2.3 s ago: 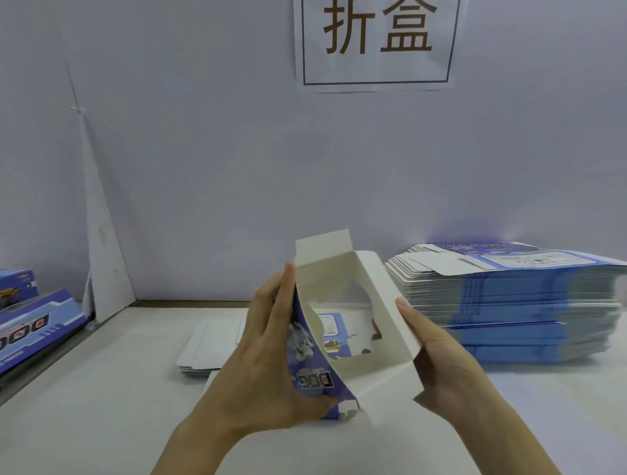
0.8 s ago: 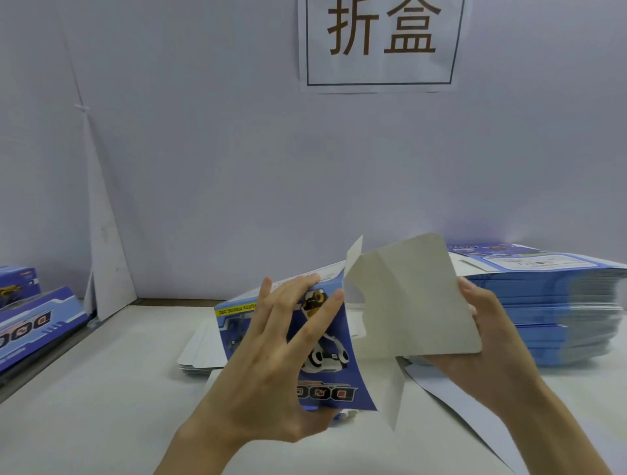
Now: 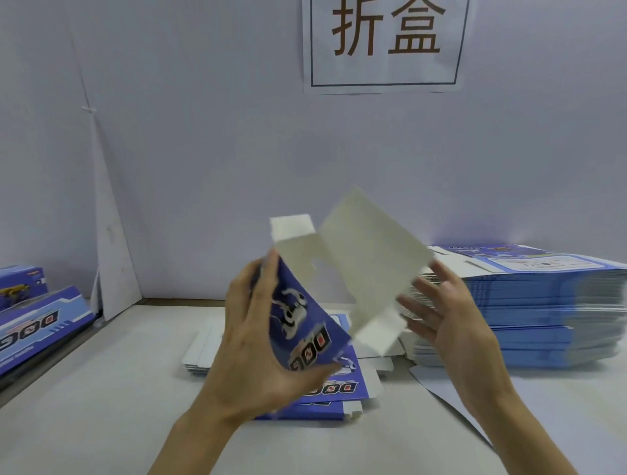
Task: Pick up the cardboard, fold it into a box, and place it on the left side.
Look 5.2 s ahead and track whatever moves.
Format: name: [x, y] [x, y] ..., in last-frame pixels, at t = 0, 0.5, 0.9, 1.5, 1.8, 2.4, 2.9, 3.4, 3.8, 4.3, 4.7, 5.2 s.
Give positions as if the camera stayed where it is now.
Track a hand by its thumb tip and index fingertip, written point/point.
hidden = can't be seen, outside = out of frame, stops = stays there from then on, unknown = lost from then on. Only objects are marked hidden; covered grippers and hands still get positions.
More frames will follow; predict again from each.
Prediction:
blue DOG toy carton: [323, 304] [330, 316] [330, 314] [346, 317] [329, 309] [300, 295] [337, 298] [105, 215] outside hidden hidden hidden
blue DOG toy carton: [338, 377] [338, 377] [338, 377] [338, 377] [338, 377] [338, 377] [338, 377] [338, 377] [338, 377] [297, 362] [262, 256] [342, 289]
left hand: [342, 371]/[285, 249] [328, 307]/[313, 318] [310, 308]/[315, 319] [324, 314]/[318, 297] [304, 302]/[309, 307] [326, 318]/[269, 258] [305, 357]/[291, 284] [101, 288]/[94, 276] [274, 358]/[277, 309] [294, 397]/[303, 373] [213, 266]/[229, 266] [310, 305]/[263, 252]
right hand: [429, 284]/[416, 255] [367, 349]/[352, 297] [370, 335]/[356, 297] [369, 319]/[360, 290] [369, 325]/[361, 293] [339, 346]/[320, 312] [382, 307]/[376, 279] [356, 320]/[348, 302] [326, 360]/[313, 349] [332, 360]/[323, 342] [390, 310]/[400, 267] [387, 302]/[397, 260]

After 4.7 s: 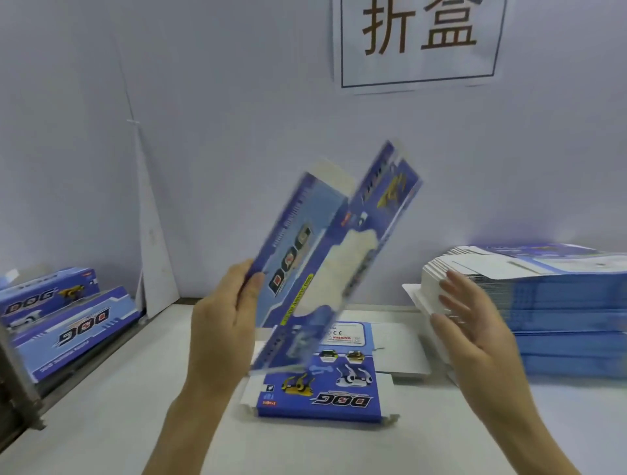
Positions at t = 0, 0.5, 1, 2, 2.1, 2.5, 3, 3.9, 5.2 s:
blue DOG toy carton: [323, 260] [405, 290] [400, 296] [425, 334] [431, 336] [415, 329] [390, 300] hidden hidden
left hand: [258, 268]/[272, 268] [353, 307]/[303, 254] [360, 341]/[358, 320] [379, 348]/[358, 325] [369, 344]/[356, 321] [352, 331]/[346, 317] [303, 276]/[338, 290] [365, 348]/[335, 278] unknown
right hand: [433, 313]/[443, 269] [433, 304]/[439, 262] [423, 305]/[437, 266] [443, 314]/[441, 303] [448, 314]/[443, 305] [442, 311]/[431, 301] [399, 343]/[404, 281] [431, 357]/[468, 225] unknown

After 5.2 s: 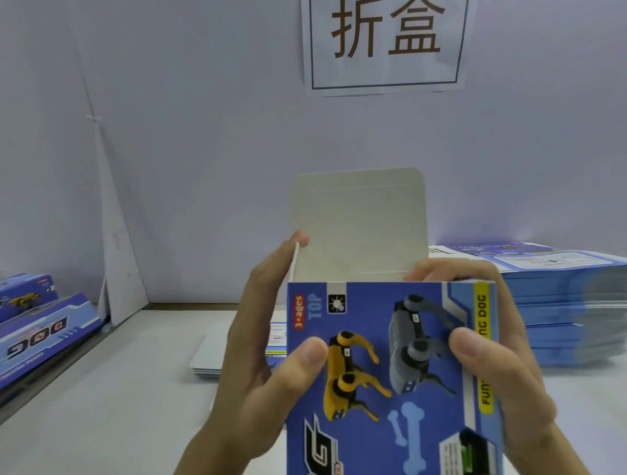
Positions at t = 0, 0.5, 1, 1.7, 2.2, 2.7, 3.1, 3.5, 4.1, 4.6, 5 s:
blue DOG toy carton: hidden hidden hidden [354, 292] [352, 298] [351, 303] [336, 307] [314, 319] [311, 324] [302, 330] [305, 330]

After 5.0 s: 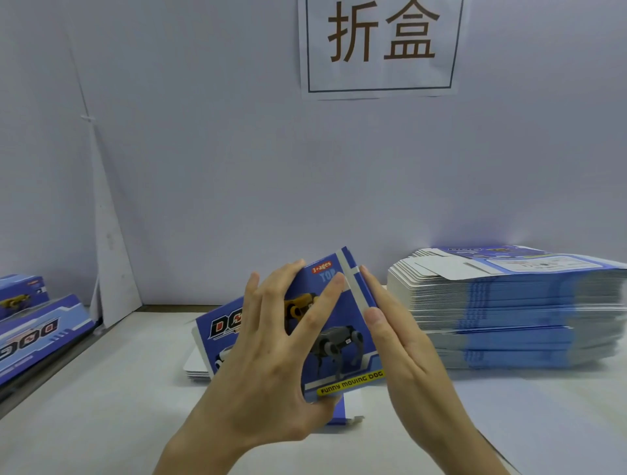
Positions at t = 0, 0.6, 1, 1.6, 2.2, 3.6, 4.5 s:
blue DOG toy carton: [299, 333] [375, 366] [377, 363] [366, 380] [367, 382] [354, 384] [337, 376]
left hand: [344, 391]/[333, 272] [340, 334]/[321, 243] [325, 315]/[288, 236] [322, 323]/[307, 255] [317, 333]/[317, 263] [288, 300]/[305, 287] [273, 286]/[278, 277]
right hand: [372, 311]/[356, 264] [457, 295]/[442, 274] [403, 317]/[422, 268] [424, 281]/[399, 294] [417, 296]/[391, 291] [403, 301]/[408, 297] [398, 324]/[389, 260]

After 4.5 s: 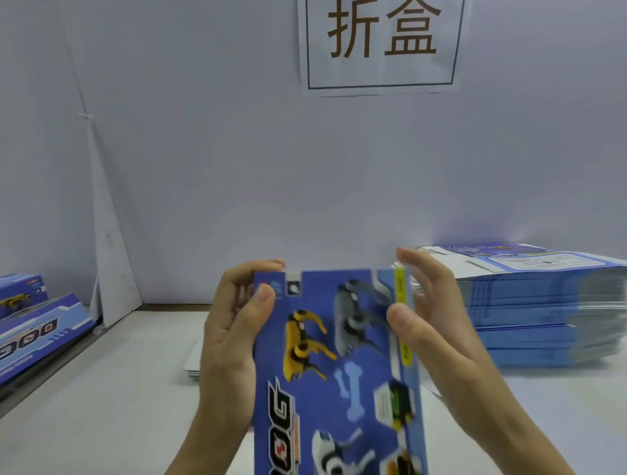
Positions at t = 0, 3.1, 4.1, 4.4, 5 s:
blue DOG toy carton: [338, 377] [325, 332] [315, 341] [314, 333] [350, 336]
left hand: [273, 285]/[277, 276] [330, 406]/[310, 278] [323, 401]/[319, 285] [318, 399]/[307, 282] [354, 418]/[318, 279]
right hand: [400, 323]/[391, 259] [481, 286]/[393, 304] [422, 303]/[392, 303] [423, 298]/[399, 298] [411, 302]/[380, 310]

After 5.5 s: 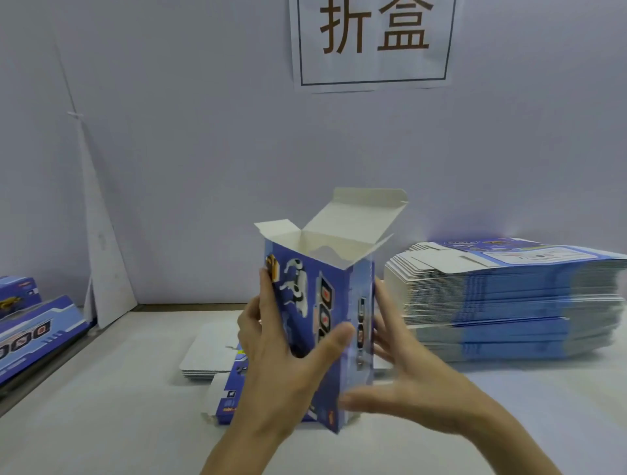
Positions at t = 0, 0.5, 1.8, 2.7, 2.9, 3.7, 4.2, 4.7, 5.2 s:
blue DOG toy carton: [321, 323] [332, 321] [329, 314] outside outside [84, 359] outside stops
blue DOG toy carton: [240, 372] [240, 372] [240, 372] [240, 372] [240, 372] [240, 372] [240, 372] [264, 368] [194, 271]
left hand: [357, 337]/[262, 259] [316, 322]/[312, 299] [318, 318]/[306, 284] [272, 360]/[266, 321] [307, 427]/[307, 368] [120, 354]/[122, 339] [182, 272]/[184, 260] [301, 409]/[307, 365] [229, 301]/[232, 293]
right hand: [338, 399]/[364, 270] [364, 332]/[368, 269] [354, 342]/[361, 272] [330, 366]/[322, 329] [330, 372]/[323, 345] [308, 422]/[302, 367] [301, 424]/[304, 363] [318, 407]/[316, 358] [361, 323]/[366, 280]

